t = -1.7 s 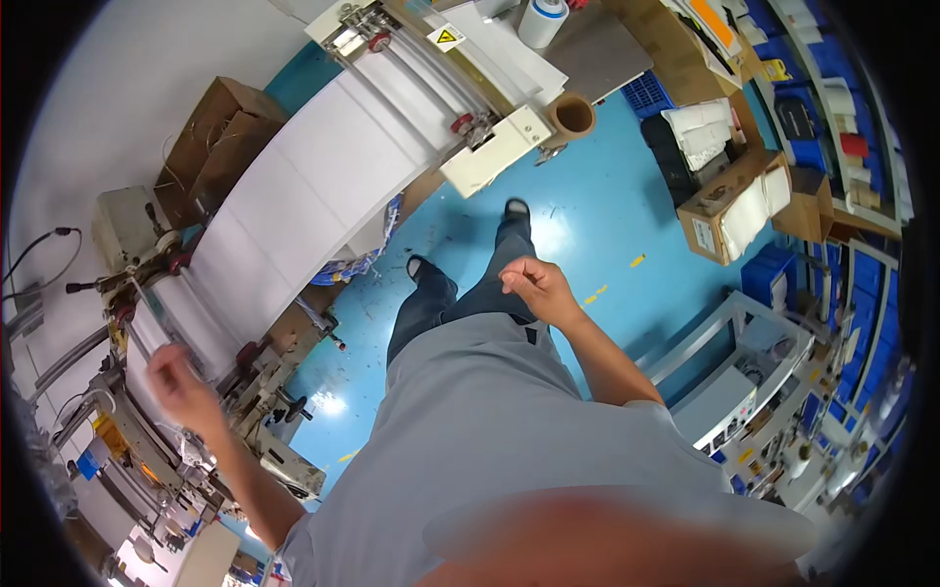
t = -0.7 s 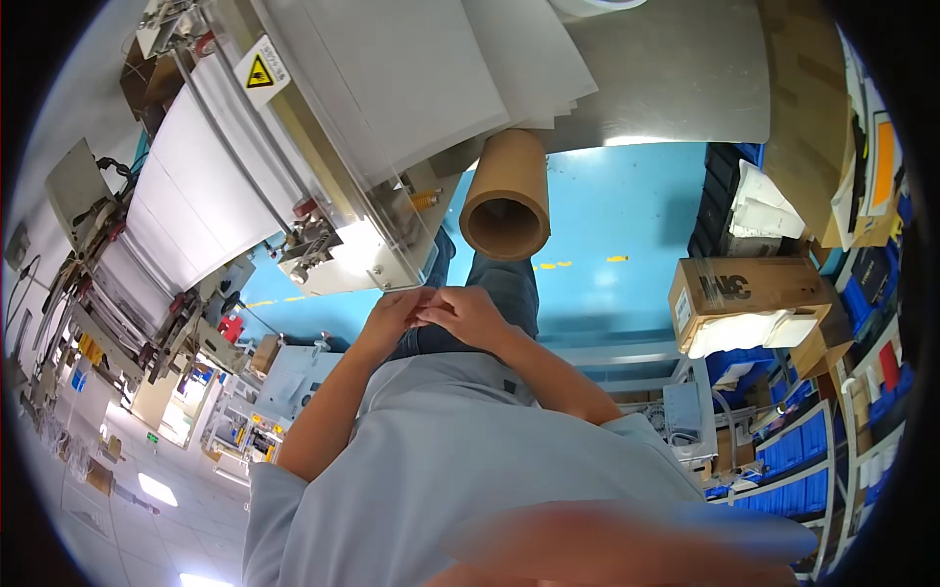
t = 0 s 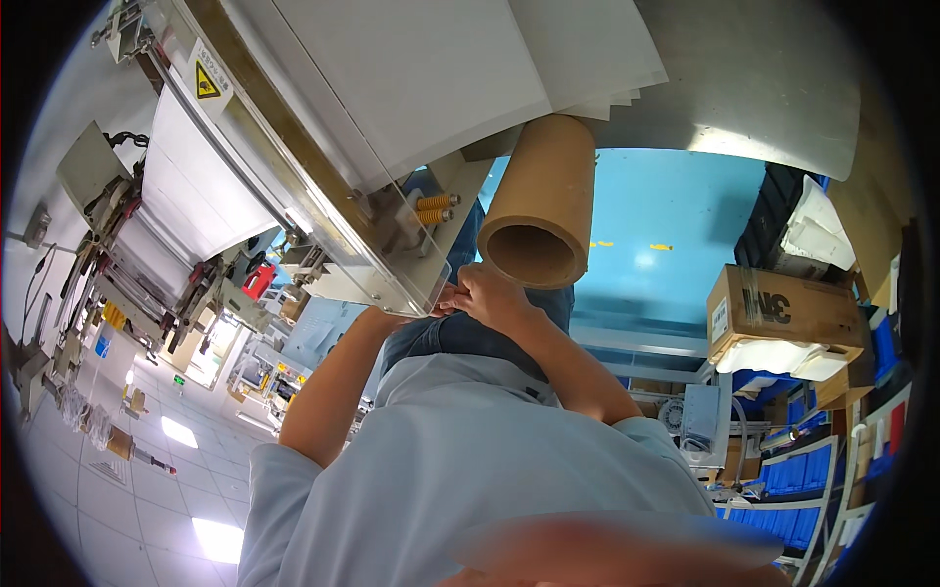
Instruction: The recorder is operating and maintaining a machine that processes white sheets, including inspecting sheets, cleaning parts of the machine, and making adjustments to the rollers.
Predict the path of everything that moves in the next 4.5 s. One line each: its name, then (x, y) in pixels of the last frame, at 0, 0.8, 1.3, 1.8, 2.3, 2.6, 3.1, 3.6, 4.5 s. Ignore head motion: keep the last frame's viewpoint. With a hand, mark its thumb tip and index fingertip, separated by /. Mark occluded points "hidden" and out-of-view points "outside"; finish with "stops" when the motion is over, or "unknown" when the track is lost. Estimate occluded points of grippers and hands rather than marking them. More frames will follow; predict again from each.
left hand: (449, 292)/(454, 296) (388, 316)/(393, 304) (360, 350)/(367, 343) (330, 343)/(335, 336) (307, 338)/(311, 334) (270, 333)/(273, 330) (238, 319)/(239, 315) (231, 321)/(231, 318) (281, 370)/(284, 365)
right hand: (453, 298)/(470, 290) (388, 327)/(390, 324) (313, 246)/(282, 230) (307, 297)/(314, 294) (257, 341)/(260, 337) (248, 334)/(250, 332) (237, 320)/(239, 321) (239, 330)/(245, 334) (323, 382)/(327, 382)

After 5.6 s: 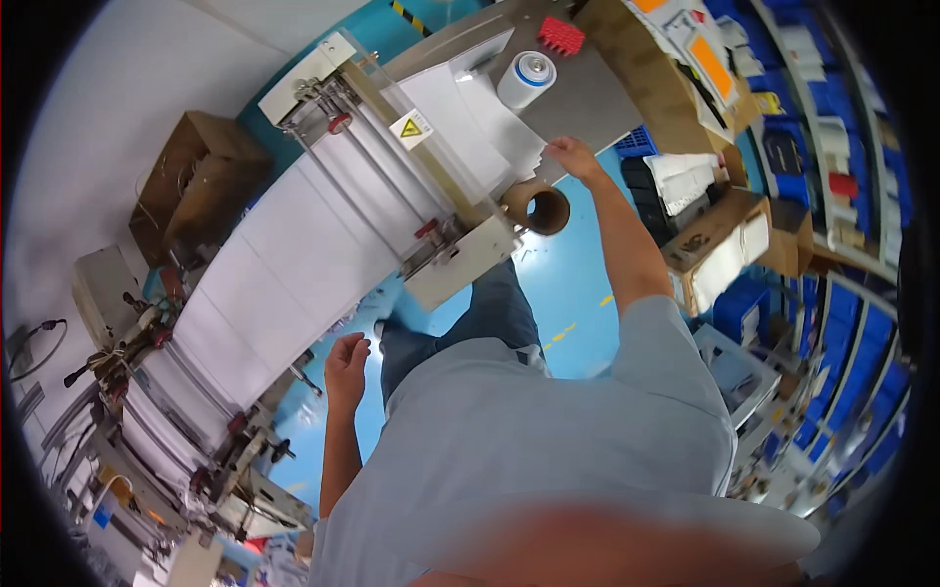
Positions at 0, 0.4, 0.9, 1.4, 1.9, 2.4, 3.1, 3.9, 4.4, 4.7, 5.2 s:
stack of plain white glossy sheets: (496, 125) (486, 130) (482, 133) (485, 129) (534, 73) (550, 157) (520, 225) (526, 231) (545, 232) (539, 236) (548, 241)
left hand: (363, 343)/(363, 337) (416, 335)/(412, 332) (448, 340)/(440, 340) (454, 344)/(446, 343) (457, 308)/(450, 304) (497, 194)/(504, 182) (484, 314)/(470, 279) (433, 354)/(457, 330) (465, 359)/(467, 337) (449, 368)/(410, 318) (473, 335)/(474, 312)
right hand: (547, 146)/(550, 144) (516, 149)/(523, 151) (508, 154)/(512, 158) (499, 155)/(498, 148) (582, 107)/(581, 96) (629, 180)/(616, 156) (631, 197)/(621, 171) (624, 199)/(609, 166) stops

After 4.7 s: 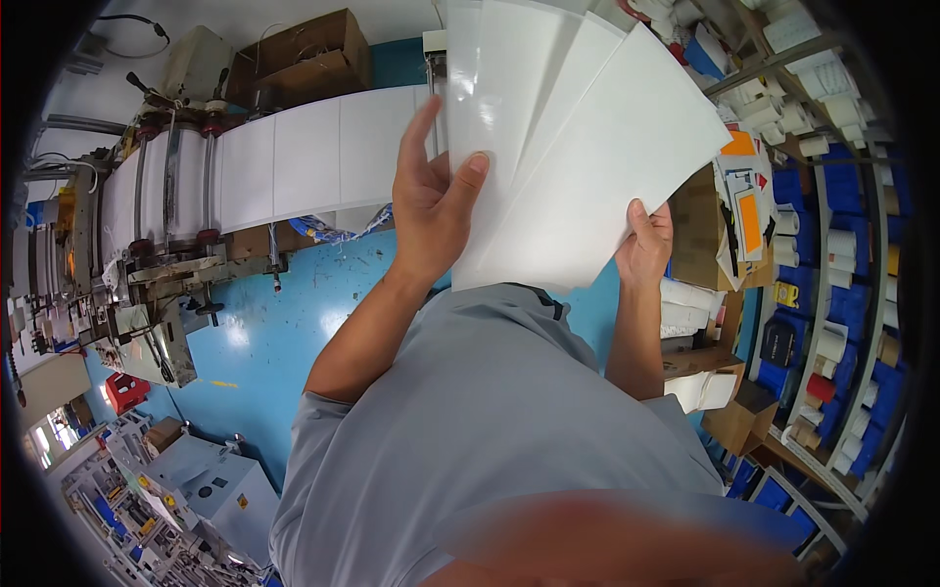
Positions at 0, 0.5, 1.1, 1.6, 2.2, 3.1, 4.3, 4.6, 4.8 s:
stack of plain white glossy sheets: (570, 150) (572, 163) (571, 162) (552, 167) (410, 185) (456, 187) (505, 158) (525, 158) (506, 159)
stack of white sheets with black marks: (566, 154) (566, 154) (566, 154) (566, 154) (566, 154) (536, 164) (665, 126) (649, 119) (663, 114)
left hand: (487, 158)/(482, 127) (502, 173)/(506, 172) (504, 175)/(502, 162) (500, 184)/(496, 163) (373, 191)/(368, 178) (433, 188)/(416, 180) (467, 149)/(432, 126) (494, 152)/(481, 125) (465, 150)/(464, 137)
right hand: (635, 201)/(638, 177) (631, 198)/(633, 176) (635, 195)/(639, 172) (612, 195)/(618, 169) (587, 178)/(583, 178) (529, 197)/(529, 204) (673, 182)/(674, 177) (676, 184)/(670, 174) (694, 178)/(690, 165)

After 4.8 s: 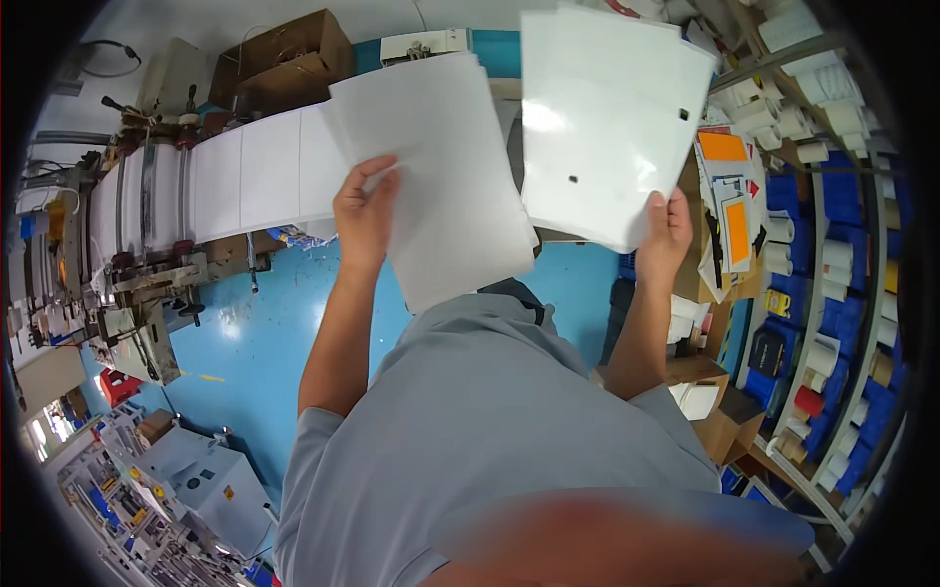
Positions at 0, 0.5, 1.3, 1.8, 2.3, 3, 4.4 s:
stack of plain white glossy sheets: (438, 179) (490, 170) (510, 99) (509, 101) (507, 113) (526, 147) (553, 182)
stack of white sheets with black marks: (609, 125) (684, 166) (596, 178) (592, 181) (599, 185) (601, 197) (605, 197)
left hand: (394, 173)/(394, 158) (447, 157)/(451, 146) (538, 164)/(535, 173) (527, 169)/(533, 163) (511, 173)/(519, 162) (527, 187)/(498, 116) (500, 170)/(479, 116)
right hand: (656, 195)/(653, 180) (714, 235)/(715, 218) (654, 223)/(657, 213) (637, 217)/(633, 206) (644, 216)/(641, 199) (629, 220)/(625, 204) (631, 222)/(627, 203)

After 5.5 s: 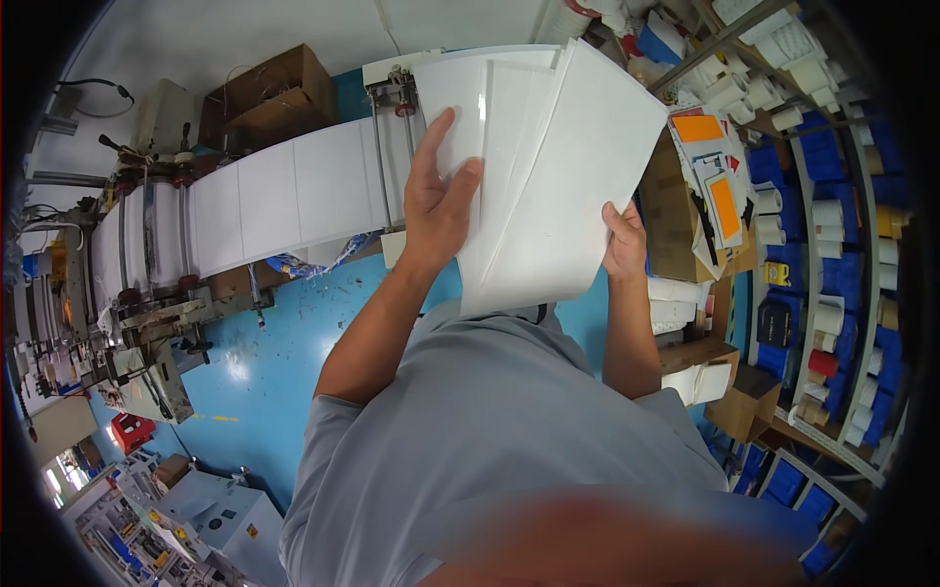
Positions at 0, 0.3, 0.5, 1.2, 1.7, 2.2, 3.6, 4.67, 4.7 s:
stack of plain white glossy sheets: (532, 173) (535, 185) (487, 151) (519, 142) (598, 143) (634, 147) (579, 126) stops
stack of white sheets with black marks: (566, 176) (541, 186) (487, 151) (519, 142) (598, 143) (634, 147) (579, 126) stops
red patterned pad of adhesive strips: hidden hidden (603, 131) (603, 131) (603, 131) hidden (607, 134) (615, 146) (616, 145)
left hand: (478, 162)/(449, 113) (488, 167)/(453, 124) (444, 146)/(430, 117) (430, 127)/(431, 106) (525, 137)/(521, 133) (579, 157)/(567, 154) (554, 237)/(547, 241) (550, 260)/(545, 265) (551, 261)/(546, 266)
right hand: (608, 203)/(601, 182) (582, 201)/(584, 168) (570, 217)/(576, 159) (570, 217)/(581, 194) (628, 184)/(622, 175) (650, 182)/(649, 178) (604, 150)/(594, 119) (619, 148)/(623, 142) (620, 148)/(623, 143)

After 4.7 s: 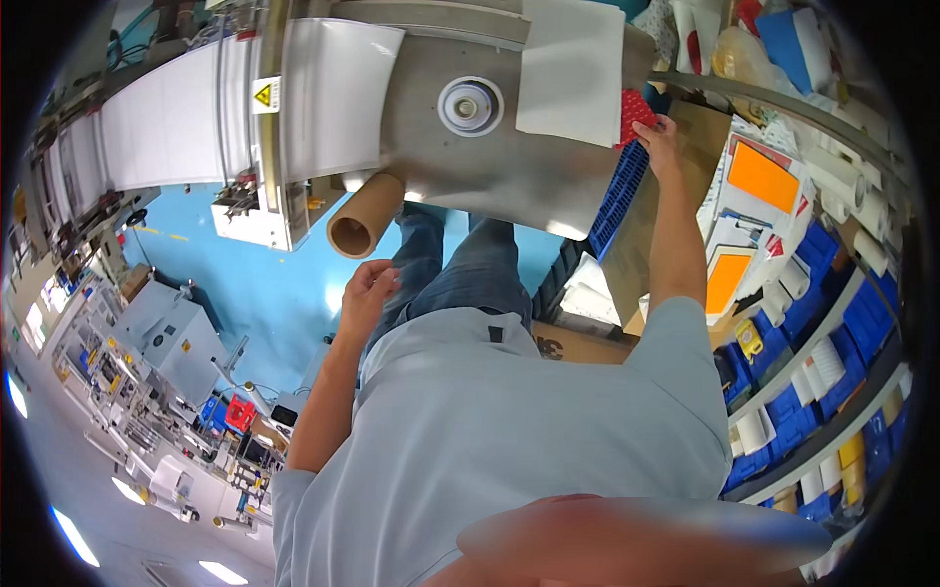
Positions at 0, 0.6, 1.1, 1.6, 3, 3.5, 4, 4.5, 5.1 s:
red patterned pad of adhesive strips: (634, 116) (645, 136) (620, 122) (621, 118) hidden hidden hidden hidden hidden
left hand: (388, 270)/(391, 264) (424, 276)/(424, 270) (414, 294)/(415, 291) (396, 296)/(396, 295) (212, 289)/(217, 283) (191, 284)/(195, 281) (175, 270)/(178, 268) (171, 221)/(177, 217) (151, 75)/(148, 67)
right hand: (637, 125)/(651, 117) (670, 130)/(664, 119) (643, 108)/(641, 102) (643, 181)/(643, 176) (199, 234)/(204, 229) (164, 235)/(168, 230) (245, 229)/(249, 228) (279, 218)/(281, 222) (287, 226)/(287, 232)

